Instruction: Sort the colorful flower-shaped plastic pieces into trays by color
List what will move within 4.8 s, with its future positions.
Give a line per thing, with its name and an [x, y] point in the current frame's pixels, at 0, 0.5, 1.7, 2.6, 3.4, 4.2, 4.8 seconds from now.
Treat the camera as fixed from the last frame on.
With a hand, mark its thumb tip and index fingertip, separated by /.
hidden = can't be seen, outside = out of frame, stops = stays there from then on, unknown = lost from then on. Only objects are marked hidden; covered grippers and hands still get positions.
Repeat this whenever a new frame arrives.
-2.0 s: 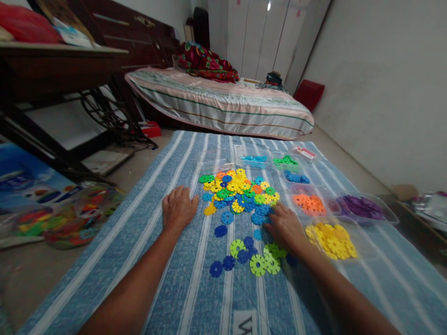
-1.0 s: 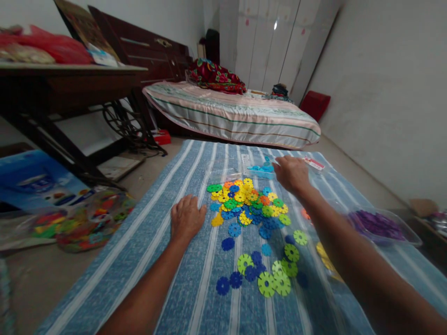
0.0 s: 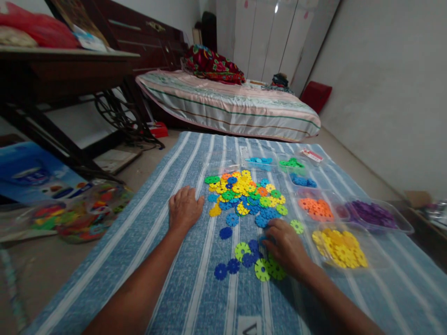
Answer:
light blue flower piece: [262, 240] [262, 154] hidden hidden hidden hidden hidden
light blue flower piece: hidden hidden [261, 234] [260, 236] [263, 154] hidden hidden
medium blue flower piece: [232, 220] [232, 220] [232, 220] [232, 220] [232, 220] [231, 221] [272, 193]
right hand: [265, 240]/[265, 242] [267, 161]/[266, 160] [286, 208]/[281, 210] [264, 238]/[261, 235] [266, 158]/[267, 157] [233, 227]/[232, 220] [271, 191]/[270, 196]

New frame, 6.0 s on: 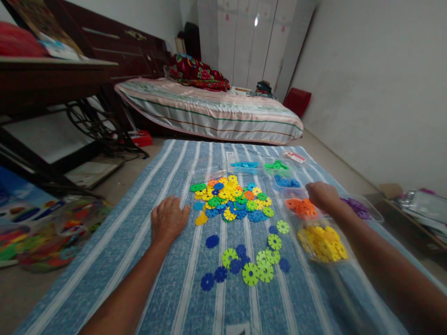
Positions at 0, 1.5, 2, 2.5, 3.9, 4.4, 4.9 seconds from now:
clear plastic tray: [208, 176] [208, 176] [208, 176] [208, 176] [205, 173] [201, 174] [163, 221]
left hand: [186, 206]/[179, 201] [202, 243]/[200, 229] [225, 260]/[222, 241] [236, 256]/[238, 236] [192, 176]/[193, 174] [193, 177]/[192, 179] [154, 229]/[152, 227]
right hand: [311, 190]/[308, 188] [245, 250]/[241, 241] [248, 241]/[241, 236] [242, 231]/[238, 239] [263, 211]/[259, 230] stops

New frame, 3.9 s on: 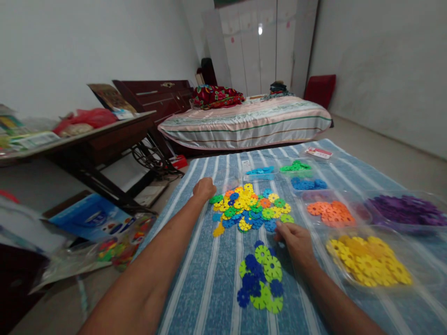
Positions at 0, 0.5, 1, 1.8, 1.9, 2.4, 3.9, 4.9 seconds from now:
clear plastic tray: [222, 184] [218, 186] [185, 232] [191, 244] stops
lime green flower piece: [260, 250] [260, 250] [260, 250] [260, 250] [260, 250] [274, 265] [263, 256] [207, 228]
left hand: [210, 189]/[212, 186] [211, 190]/[212, 191] [178, 239]/[179, 237] [232, 268]/[236, 264] [249, 266]/[253, 265] [277, 273]/[272, 266] [261, 254]/[256, 258] [247, 245]/[247, 248]

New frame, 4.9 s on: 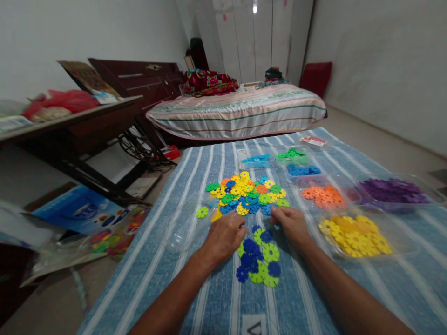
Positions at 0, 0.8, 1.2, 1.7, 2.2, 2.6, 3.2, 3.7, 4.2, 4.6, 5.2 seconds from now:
lime green flower piece: [259, 236] [259, 235] [245, 223] [201, 214] [204, 213] [204, 213] hidden hidden hidden hidden hidden
lime green flower piece: [242, 249] [242, 249] [242, 249] [242, 249] [242, 249] [244, 247] [214, 221] [198, 217] hidden hidden hidden
left hand: [243, 228]/[243, 231] [258, 243]/[258, 237] [238, 221]/[240, 224] [196, 211]/[198, 213] [234, 235]/[236, 239] [240, 255]/[242, 250] [213, 221]/[210, 224] [195, 212]/[195, 215] [206, 213]/[209, 210] [205, 215]/[207, 215] [269, 251]/[264, 250]

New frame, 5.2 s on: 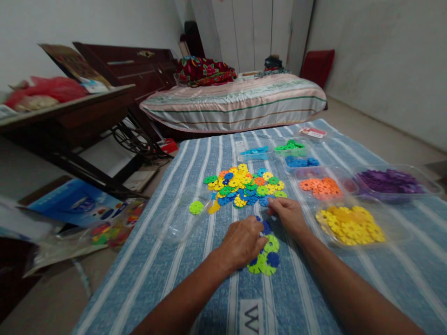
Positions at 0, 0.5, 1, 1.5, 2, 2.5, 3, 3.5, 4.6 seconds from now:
lime green flower piece: [271, 243] [272, 244] [274, 246] [272, 245] [193, 195] [195, 211] stops
dark blue flower piece: hidden hidden hidden hidden [253, 242] [253, 242] [253, 242] [257, 242] [175, 225]
left hand: [266, 241]/[261, 240] [275, 249]/[269, 242] [276, 257]/[270, 244] [269, 246]/[266, 244] [194, 194]/[191, 198] [193, 203]/[193, 205] [240, 236]/[236, 238] [259, 246]/[254, 242] [174, 226]/[173, 226]

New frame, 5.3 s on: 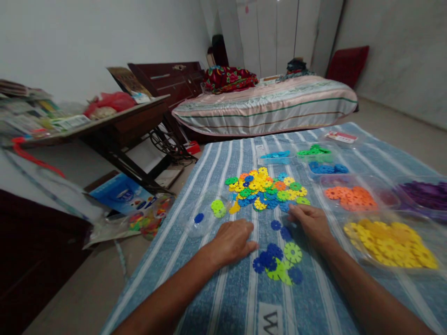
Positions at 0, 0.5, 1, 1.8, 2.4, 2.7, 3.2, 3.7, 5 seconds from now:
dark blue flower piece: [266, 261] [268, 264] [269, 270] [270, 274] [271, 273] [270, 275] [268, 260] [217, 209] [209, 217]
left hand: [255, 246]/[249, 240] [270, 257]/[261, 254] [267, 275]/[264, 270] [264, 282]/[265, 273] [266, 281]/[268, 278] [268, 285]/[263, 279] [262, 271]/[261, 269] [215, 212]/[211, 216] [203, 213]/[203, 213]

